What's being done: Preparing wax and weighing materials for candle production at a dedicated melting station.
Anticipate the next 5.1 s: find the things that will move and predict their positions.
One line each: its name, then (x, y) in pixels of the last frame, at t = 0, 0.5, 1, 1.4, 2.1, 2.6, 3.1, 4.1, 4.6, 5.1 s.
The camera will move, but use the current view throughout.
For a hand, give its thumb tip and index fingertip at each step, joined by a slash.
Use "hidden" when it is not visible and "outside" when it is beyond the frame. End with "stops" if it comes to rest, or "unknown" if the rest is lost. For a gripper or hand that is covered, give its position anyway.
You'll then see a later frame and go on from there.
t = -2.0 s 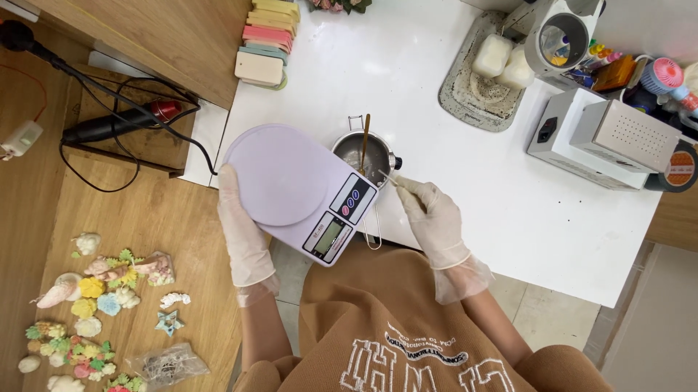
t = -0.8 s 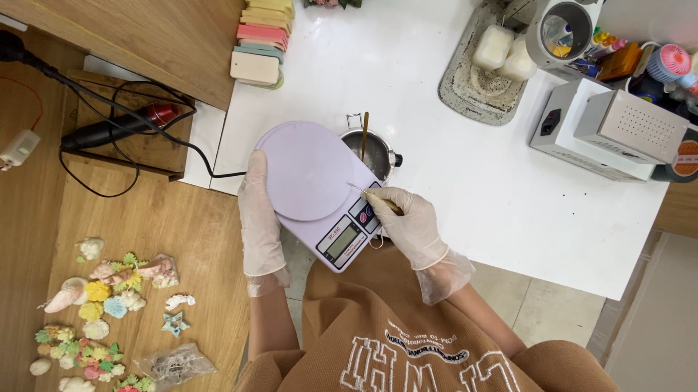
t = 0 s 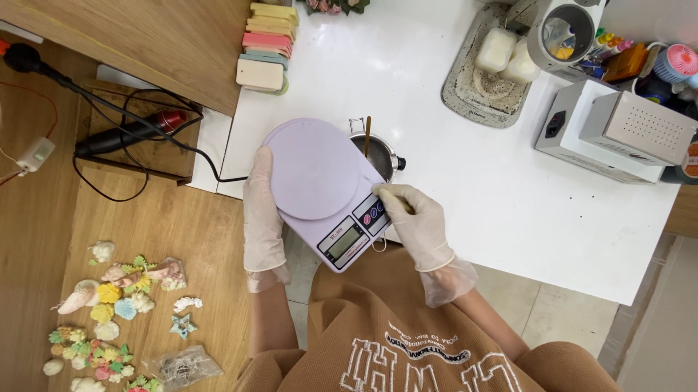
lavender digital kitchen scale: (326, 192) (397, 111) (469, 105) (467, 109) (454, 120) (452, 119) (448, 121) (413, 48) stops
thin metal pick with wooden handle: (386, 192) (502, 160) (523, 115) (536, 105) (522, 101) (521, 99) (514, 103) (542, 151) (535, 153) (535, 151)
left hand: (261, 146)/(279, 144) (375, 24)/(378, 47) outside/(479, 35) outside/(479, 44) (484, 5)/(462, 53) (483, 8)/(462, 55) (486, 12)/(463, 56) outside outside (420, 55)/(404, 54)
right hand: (381, 198)/(378, 192) (499, 166)/(496, 156) (514, 114)/(546, 81) (529, 104)/(544, 104) (516, 100)/(534, 98) (512, 102)/(533, 98) (507, 105)/(528, 100) (545, 151)/(543, 155) (539, 152)/(535, 154) (541, 148)/(533, 153)

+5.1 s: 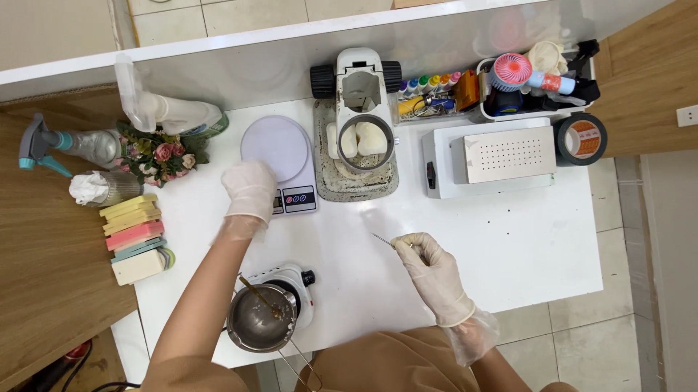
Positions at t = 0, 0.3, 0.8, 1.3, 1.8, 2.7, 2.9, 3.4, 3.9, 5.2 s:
thin metal pick with wooden handle: (395, 247) (401, 253) (354, 319) (290, 348) (285, 338) (298, 346) (297, 348) (286, 339) (268, 354) (259, 366)
steel melting pot with wire handle: (261, 317) (261, 317) (261, 317) (261, 317) (256, 308) (254, 303) (253, 305) (252, 304) (248, 308) (254, 307)
left hand: (271, 174)/(259, 177) (295, 231)/(292, 231) (292, 227)/(280, 227) (230, 382)/(243, 365) (270, 346)/(302, 343) (266, 342)/(297, 342) (263, 343)/(295, 345) (263, 344)/(295, 344) (261, 346)/(292, 346) (264, 344)/(296, 340)
right hand: (397, 246)/(396, 248) (407, 252)/(395, 259) (363, 314)/(352, 329) (288, 348)/(291, 355) (284, 343)/(289, 336) (292, 343)/(291, 342) (290, 346)/(288, 343) (286, 345)/(291, 336) (269, 357)/(265, 347) (267, 372)/(261, 360)

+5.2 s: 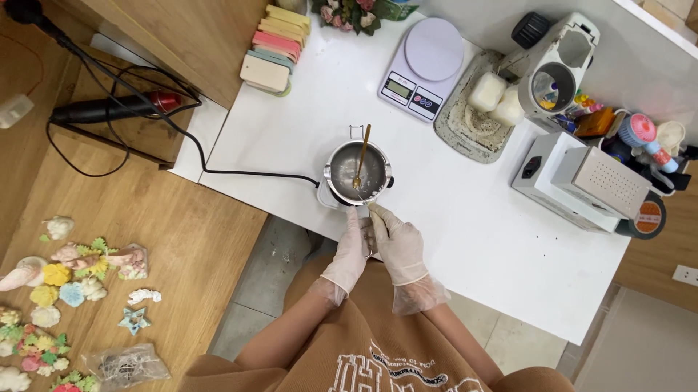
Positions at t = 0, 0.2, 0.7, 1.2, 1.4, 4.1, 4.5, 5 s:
thin metal pick with wooden handle: (370, 207) (377, 213) (382, 208) (380, 212) (381, 209) (83, 251) outside outside
left hand: (350, 207)/(376, 221) (349, 206)/(375, 218) (345, 203)/(369, 220) (342, 202)/(367, 219) (341, 200)/(367, 217) outside outside outside
right hand: (375, 215)/(373, 204) (378, 218)/(379, 210) (382, 212)/(382, 207) (381, 215)/(381, 211) (381, 212)/(380, 207) (72, 254)/(86, 272) outside outside

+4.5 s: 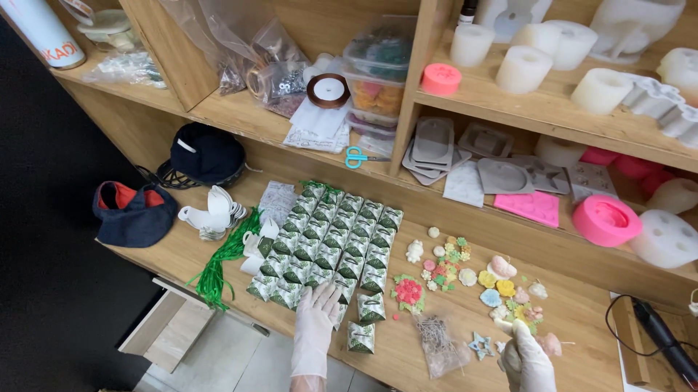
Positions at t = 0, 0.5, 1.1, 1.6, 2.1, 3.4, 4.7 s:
thin metal pick with wooden handle: (513, 326) (487, 291) hidden hidden hidden hidden outside
left hand: (308, 289)/(326, 284) (298, 287)/(316, 284) (250, 289)/(270, 284) (145, 265)/(172, 267) (126, 271)/(152, 271) (97, 262)/(122, 263) outside
right hand: (520, 325)/(501, 329) (495, 288)/(475, 292) (452, 272)/(432, 276) (305, 228)/(288, 234) (265, 260)/(252, 266) (233, 262)/(221, 269) outside

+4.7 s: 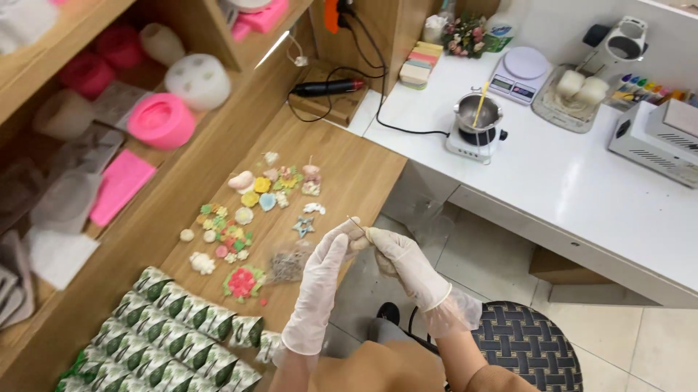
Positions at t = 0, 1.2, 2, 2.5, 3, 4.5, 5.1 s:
thin metal pick with wooden handle: (365, 230) (536, 218) (520, 111) (515, 103) (487, 111) (515, 112) (529, 130)
steel melting pot with wire handle: (478, 112) (478, 112) (478, 112) (478, 112) (464, 123) (459, 132) (459, 132)
small white electric hot plate: (473, 140) (473, 140) (473, 140) (473, 140) (462, 139) (451, 153) (451, 153)
left hand: (340, 240)/(354, 226) (463, 166)/(466, 181) (468, 140)/(480, 151) (453, 145)/(466, 158) (441, 137)/(444, 151) (461, 137)/(449, 141) (485, 150)/(474, 160)
right hand: (375, 232)/(358, 250) (548, 219)/(522, 217) (528, 105)/(517, 117) (514, 102)/(512, 107) (491, 105)/(485, 116) (519, 103)/(506, 113) (532, 122)/(522, 131)

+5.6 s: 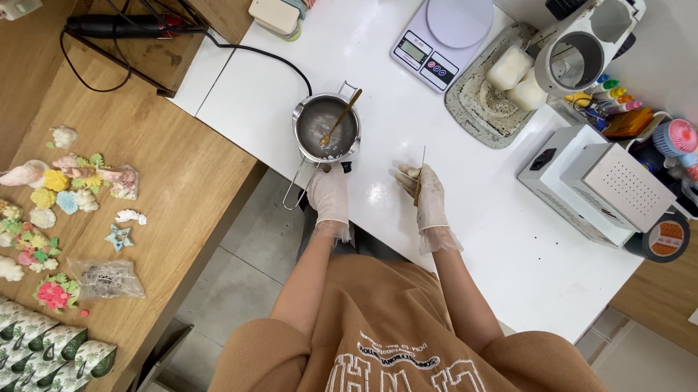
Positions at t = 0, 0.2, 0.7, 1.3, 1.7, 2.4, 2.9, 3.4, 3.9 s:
thin metal pick with wooden handle: (420, 177) (425, 179) (431, 182) (415, 168) (370, 158) (358, 163) (360, 170) (386, 173) (369, 179)
left hand: (336, 160)/(335, 178) (334, 155)/(331, 164) (332, 159)/(330, 166) (335, 121)/(323, 118) (310, 136)/(292, 123) (305, 168)/(324, 183) (305, 169)/(325, 184) (303, 165)/(324, 178) (303, 175)/(319, 182)
right hand: (424, 166)/(412, 177) (433, 166)/(418, 177) (438, 170)/(423, 181) (424, 164)/(409, 175) (373, 156)/(365, 168) (356, 162)/(361, 170) (360, 166)/(355, 181) (382, 176)/(386, 175) (367, 186)/(364, 173)

